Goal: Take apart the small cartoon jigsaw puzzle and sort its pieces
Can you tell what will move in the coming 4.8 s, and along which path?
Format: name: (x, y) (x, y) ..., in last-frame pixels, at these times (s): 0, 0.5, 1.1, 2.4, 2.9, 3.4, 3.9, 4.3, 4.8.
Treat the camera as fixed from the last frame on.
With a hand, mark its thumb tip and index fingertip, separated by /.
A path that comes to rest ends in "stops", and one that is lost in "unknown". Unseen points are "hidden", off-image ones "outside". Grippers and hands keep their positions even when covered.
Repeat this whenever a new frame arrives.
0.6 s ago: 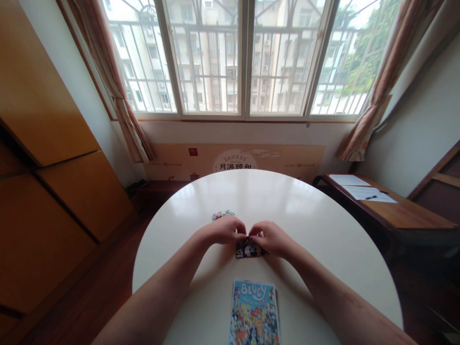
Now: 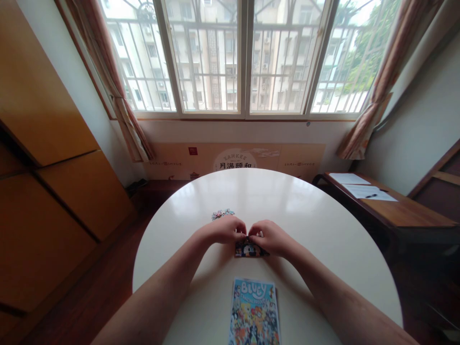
cartoon jigsaw puzzle: (249, 248) (248, 248) (250, 247) (258, 245) (257, 245) (256, 240) (253, 236) stops
small jigsaw piece: hidden hidden (241, 235) (227, 244) (212, 229) hidden hidden hidden hidden
left hand: (242, 238)/(244, 240) (241, 237)/(243, 240) (242, 236)/(245, 238) (224, 248)/(227, 245) (209, 232)/(206, 230) (240, 220)/(237, 222) (247, 225)/(245, 230) stops
right hand: (253, 238)/(249, 240) (253, 238)/(249, 241) (253, 235)/(248, 238) (260, 235)/(258, 236) (260, 234)/(258, 237) (256, 231)/(254, 232) (255, 227)/(253, 229) stops

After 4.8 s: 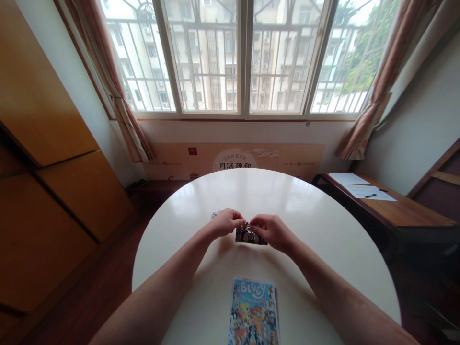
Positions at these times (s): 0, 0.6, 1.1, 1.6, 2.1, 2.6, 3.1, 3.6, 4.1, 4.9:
cartoon jigsaw puzzle: (251, 235) (251, 231) (250, 234) (253, 248) stops
small jigsaw piece: hidden (245, 222) (243, 219) (221, 214) hidden hidden hidden hidden hidden hidden
small jigsaw piece: hidden hidden (252, 224) (252, 225) (254, 224) (255, 223) (255, 224) (255, 222) (253, 222) (216, 210)
small jigsaw piece: hidden hidden hidden (247, 232) (247, 232) (247, 232) (222, 209) hidden hidden hidden
left hand: (245, 223)/(243, 228) (246, 220)/(243, 224) (242, 218)/(239, 222) (220, 212)/(220, 215) (244, 227)/(246, 229) (246, 232)/(248, 233) (222, 208)/(219, 213) (227, 207)/(227, 209) (253, 225)/(250, 223) (218, 212)/(218, 209)
right hand: (252, 228)/(250, 229) (252, 224)/(250, 225) (253, 225)/(251, 226) (254, 226)/(252, 227) (256, 223)/(252, 224) (257, 224)/(252, 222) (257, 224)/(253, 222) (258, 222)/(254, 222) (254, 223)/(254, 222) (262, 230)/(258, 229)

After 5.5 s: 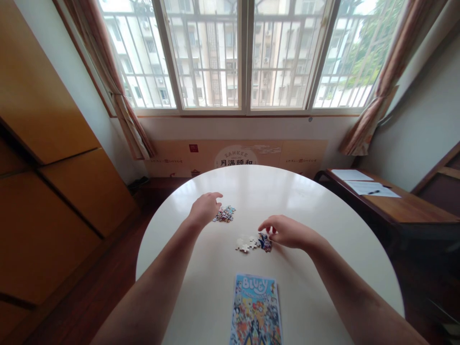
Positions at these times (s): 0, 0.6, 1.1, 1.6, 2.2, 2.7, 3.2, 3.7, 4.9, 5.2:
small jigsaw piece: hidden hidden (264, 238) (266, 234) (265, 232) (265, 231) (266, 231) (266, 231) (252, 212) (223, 200)
left hand: (218, 204)/(222, 198) (247, 223)/(249, 223) (248, 238)/(246, 237) (241, 258)/(250, 245) (245, 246)/(252, 242) (247, 234)/(249, 239) (248, 235)/(251, 236) (245, 235)/(251, 234) (247, 213)/(248, 215) (219, 201)/(219, 203)
right hand: (274, 236)/(259, 234) (271, 238)/(257, 236) (271, 241)/(258, 240) (275, 238)/(263, 235) (272, 235)/(264, 233) (272, 233)/(263, 231) (272, 234)/(263, 231) (271, 234)/(262, 231) (261, 215)/(257, 211) (267, 225)/(260, 223)

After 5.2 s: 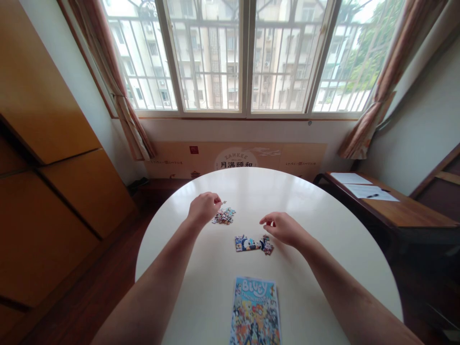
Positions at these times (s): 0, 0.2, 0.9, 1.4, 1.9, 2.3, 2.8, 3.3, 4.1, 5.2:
small jigsaw piece: hidden hidden (267, 234) (263, 227) (253, 214) (222, 203) hidden hidden hidden hidden
small jigsaw piece: hidden hidden hidden hidden hidden hidden hidden (258, 230) (256, 220) (257, 218)
small jigsaw piece: hidden hidden hidden hidden hidden hidden hidden (262, 236) (258, 227) (259, 212)
left hand: (220, 202)/(219, 205) (218, 207)/(219, 209) (246, 235)/(249, 236) (250, 234)/(255, 232) (249, 216)/(247, 217) (220, 202)/(220, 204) (235, 214)/(235, 216) (254, 228)/(255, 230) (253, 222)/(252, 226) (256, 219)/(255, 221)
right hand: (267, 227)/(260, 226) (268, 232)/(260, 230) (274, 235)/(264, 234) (264, 228)/(261, 231) (259, 218)/(255, 216) (267, 249)/(260, 236) (271, 254)/(257, 236) (263, 236)/(255, 223) (258, 227)/(254, 216) (259, 218)/(259, 213)

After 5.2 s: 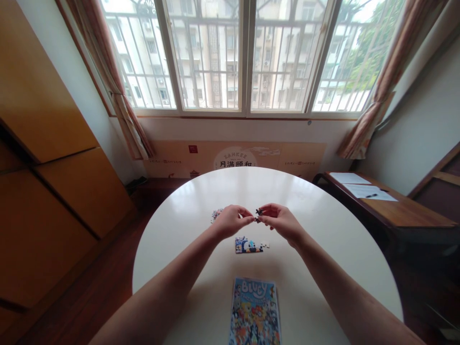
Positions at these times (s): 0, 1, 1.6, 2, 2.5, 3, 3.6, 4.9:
small jigsaw piece: (257, 218) (253, 221) (227, 215) hidden hidden hidden hidden hidden
small jigsaw piece: (259, 212) (257, 217) (258, 218) (257, 219) (254, 224) (226, 208) hidden hidden
left hand: (255, 219)/(254, 222) (252, 223)/(250, 226) (225, 218)/(225, 221) (230, 207)/(229, 207) (253, 228)/(255, 224) (227, 208)/(229, 207) (215, 212)/(216, 210) (228, 210)/(230, 205)
right hand: (258, 218)/(259, 213) (257, 218)/(257, 212) (258, 221)/(258, 215) (258, 220)/(257, 216) (254, 222)/(255, 217) (265, 234)/(261, 231) (275, 246)/(269, 245) (263, 255)/(256, 250)

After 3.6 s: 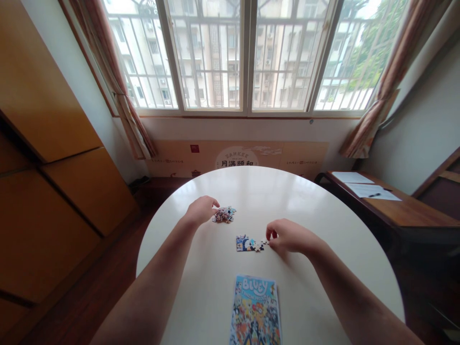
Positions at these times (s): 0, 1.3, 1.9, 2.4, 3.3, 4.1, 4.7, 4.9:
small jigsaw piece: (264, 244) (260, 249) (254, 221) (245, 209) (231, 207) hidden hidden hidden
small jigsaw piece: hidden hidden hidden hidden hidden (242, 236) (242, 218) (232, 213)
left hand: (216, 210)/(218, 209) (230, 209)/(231, 203) (252, 217)/(255, 206) (247, 214)/(249, 210) (232, 202)/(235, 203) (241, 236)/(243, 236) (240, 219)/(239, 220) (231, 216)/(231, 219)
right hand: (276, 244)/(270, 244) (264, 254)/(257, 248) (257, 223)/(258, 227) (257, 221)/(256, 224) (258, 241)/(250, 239) (258, 246)/(251, 234) (257, 243)/(255, 235) (259, 237)/(255, 235)

